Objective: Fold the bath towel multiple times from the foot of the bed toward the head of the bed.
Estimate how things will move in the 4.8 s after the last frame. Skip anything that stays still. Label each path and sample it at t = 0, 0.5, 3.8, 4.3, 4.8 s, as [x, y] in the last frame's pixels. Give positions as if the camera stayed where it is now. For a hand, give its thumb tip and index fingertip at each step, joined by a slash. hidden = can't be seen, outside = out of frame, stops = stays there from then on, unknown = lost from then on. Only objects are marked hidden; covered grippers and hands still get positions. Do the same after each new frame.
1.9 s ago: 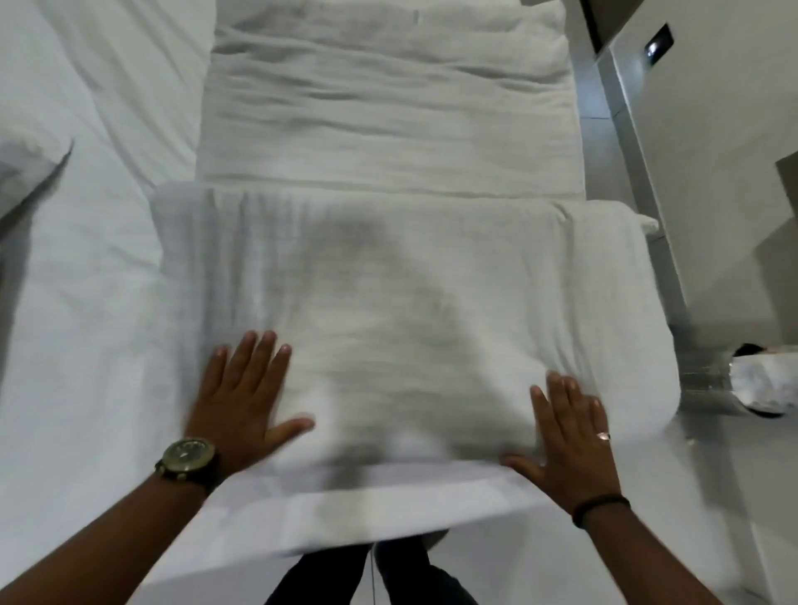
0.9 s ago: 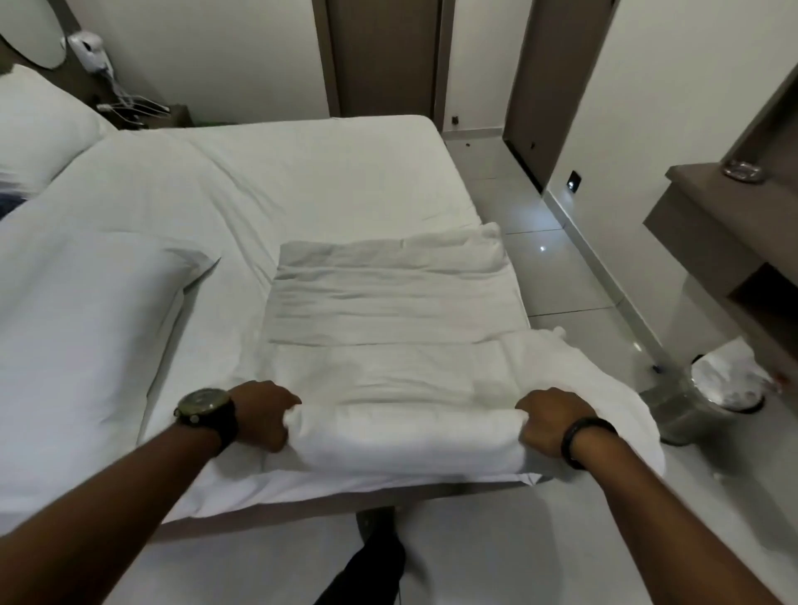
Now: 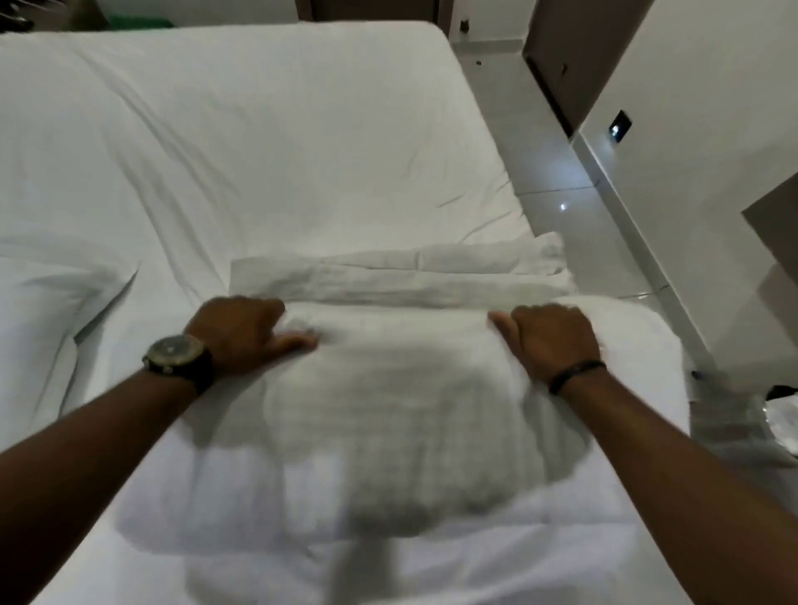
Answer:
white bath towel: [405, 405] [407, 359] hidden [410, 376] [413, 351]
left hand: [313, 346]/[268, 327] [334, 232]/[310, 223] unknown
right hand: [490, 306]/[525, 344] [466, 227]/[492, 210] unknown

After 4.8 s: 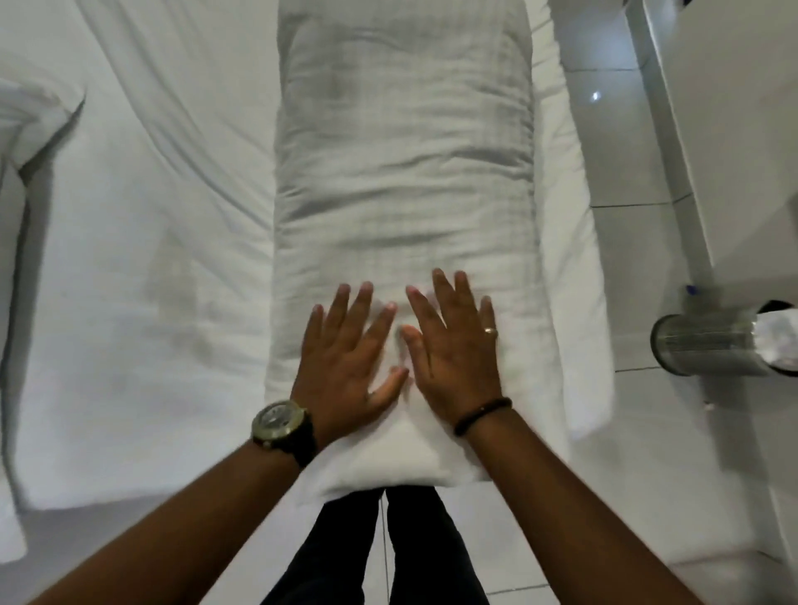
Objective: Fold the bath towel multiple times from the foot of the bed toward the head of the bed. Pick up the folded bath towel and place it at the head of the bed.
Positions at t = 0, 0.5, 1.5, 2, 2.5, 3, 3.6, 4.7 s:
white bath towel: [409, 237] [409, 237] [409, 237] [424, 227] [412, 240] [408, 272] [316, 403] hidden
left hand: [399, 365]/[380, 304] [383, 350]/[364, 294] [407, 29]/outside [357, 20]/[337, 32] [317, 39]/[308, 95] [292, 202]/[313, 211] outside unknown
right hand: [410, 326]/[418, 291] [450, 308]/[475, 268] [439, 16]/outside [467, 28]/[482, 18] [499, 84]/[510, 99] [526, 200]/[528, 186] [642, 238]/[629, 165] unknown

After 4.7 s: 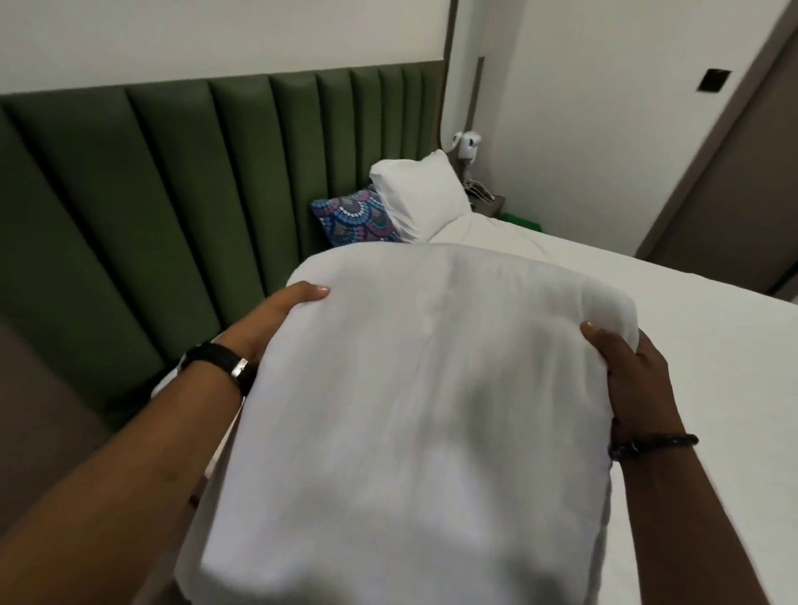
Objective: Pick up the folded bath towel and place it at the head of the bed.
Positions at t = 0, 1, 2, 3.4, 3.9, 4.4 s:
white bath towel: [424, 424] [284, 320] [288, 348] stops
white pillow: [482, 386] [482, 386] [482, 386] [482, 386] [482, 386] [464, 513]
left hand: [330, 291]/[347, 304] [253, 253]/[260, 268] [244, 381]/[230, 356] [258, 360]/[248, 331] [384, 371]/[370, 368] [447, 396]/[428, 406]
right hand: [592, 327]/[587, 313] [348, 283]/[354, 309] [251, 343]/[257, 331] [328, 320]/[355, 313] [458, 360]/[485, 366] [553, 450]/[549, 480]

